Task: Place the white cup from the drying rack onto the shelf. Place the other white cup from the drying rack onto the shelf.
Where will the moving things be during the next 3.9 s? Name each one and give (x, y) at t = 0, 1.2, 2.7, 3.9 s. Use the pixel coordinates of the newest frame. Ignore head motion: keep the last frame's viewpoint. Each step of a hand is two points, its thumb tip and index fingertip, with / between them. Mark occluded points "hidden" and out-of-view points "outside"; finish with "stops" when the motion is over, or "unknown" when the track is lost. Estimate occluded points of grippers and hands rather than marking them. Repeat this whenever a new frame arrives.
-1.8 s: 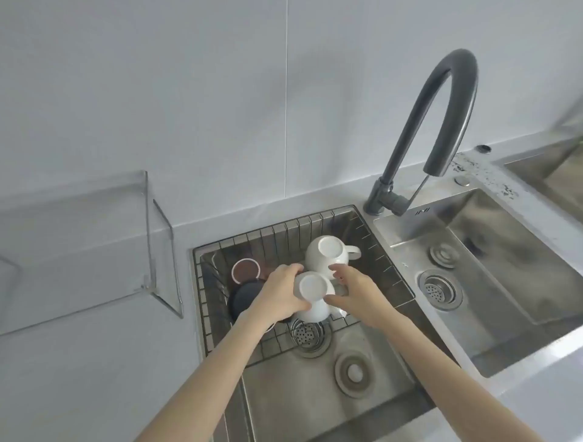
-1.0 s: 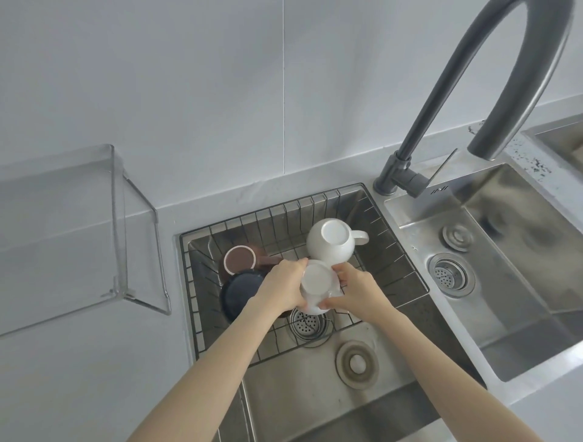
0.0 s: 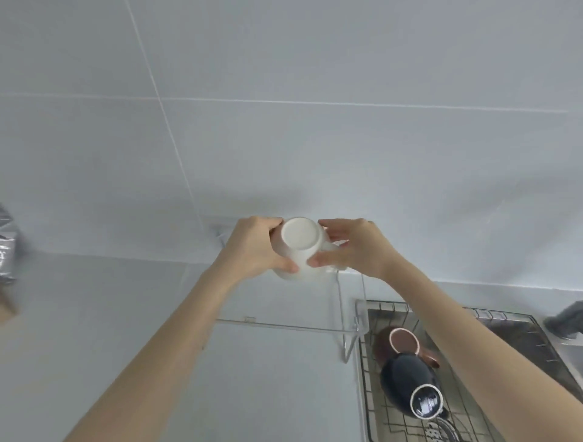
white cup: (300, 247) (233, 238) hidden (231, 235)
white cup: (484, 362) (484, 362) (488, 363) (231, 273)
left hand: (301, 274)/(288, 243) (229, 251)/(232, 224) (513, 384)/(480, 341) (232, 293)/(221, 263)
right hand: (309, 268)/(309, 236) (233, 242)/(244, 220) (504, 384)/(499, 347) (231, 292)/(237, 244)

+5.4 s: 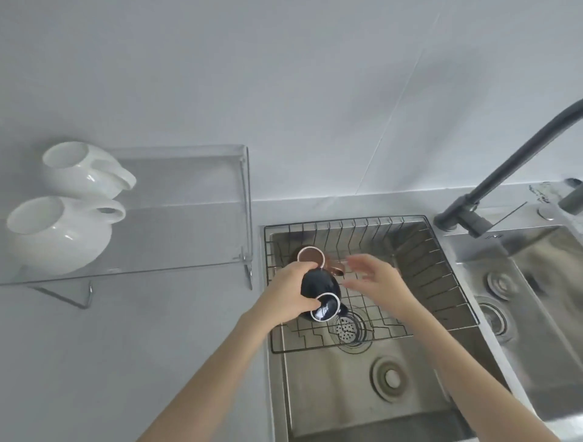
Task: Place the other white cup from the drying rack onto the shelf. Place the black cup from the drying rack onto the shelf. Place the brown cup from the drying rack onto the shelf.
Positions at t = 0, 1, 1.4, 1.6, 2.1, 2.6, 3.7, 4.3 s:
black cup: (321, 293) (323, 272) (275, 182) (222, 164) (190, 171) (199, 173) (196, 167) (196, 167)
left hand: (321, 302)/(320, 262) (315, 299)/(313, 245) (279, 228)/(243, 147) (225, 203)/(185, 132) (192, 187)/(175, 155) (200, 183)/(187, 159) (321, 284)/(299, 246) (320, 283)/(302, 251)
right hand: (342, 286)/(341, 261) (334, 299)/(338, 252) (304, 211)/(297, 148) (248, 180)/(239, 130) (211, 168)/(197, 147) (219, 165)/(208, 150) (333, 273)/(339, 245) (321, 286)/(325, 253)

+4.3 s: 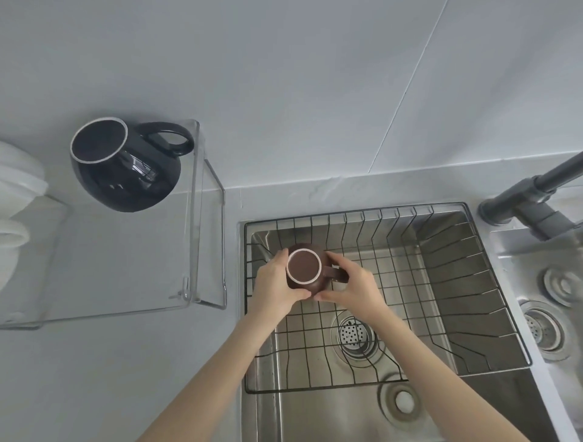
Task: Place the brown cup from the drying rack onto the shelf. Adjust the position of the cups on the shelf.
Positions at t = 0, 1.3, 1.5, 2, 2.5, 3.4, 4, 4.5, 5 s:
black cup: (125, 164) (125, 164) (125, 164) (125, 164) (125, 164) (125, 164) (112, 164) (90, 167) outside
brown cup: (307, 270) (105, 245) (122, 248) (124, 245) (116, 248) (131, 255) stops
left hand: (314, 297)/(294, 254) (46, 301)/(41, 215) (65, 298)/(62, 210) (68, 293)/(62, 207) (52, 305)/(50, 201) (31, 265)/(21, 205) (96, 180)/(76, 136) (82, 182)/(82, 136) outside
right hand: (315, 300)/(324, 255) (69, 309)/(101, 234) (86, 310)/(123, 233) (86, 306)/(125, 232) (135, 284)/(142, 242) (166, 238)/(161, 218) (175, 141)/(168, 133) (177, 156)/(172, 146) outside

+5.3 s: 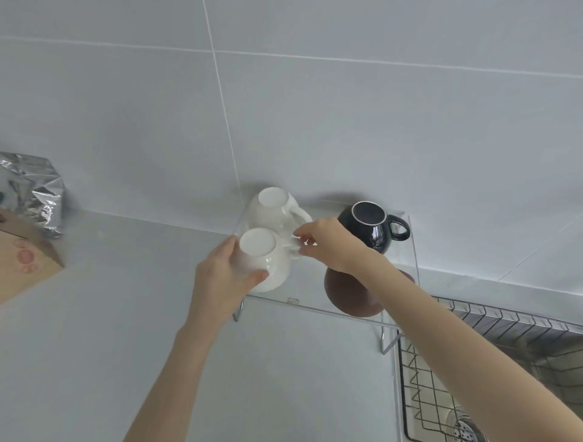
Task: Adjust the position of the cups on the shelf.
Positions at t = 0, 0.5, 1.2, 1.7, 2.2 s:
left hand: (268, 273)/(246, 243) (252, 276)/(246, 231) (260, 215)/(248, 190) (266, 221)/(254, 194) (266, 220)/(257, 196)
right hand: (301, 250)/(303, 248) (302, 265)/(301, 262) (308, 224)/(314, 214) (317, 217)/(313, 213) (318, 217)/(312, 212)

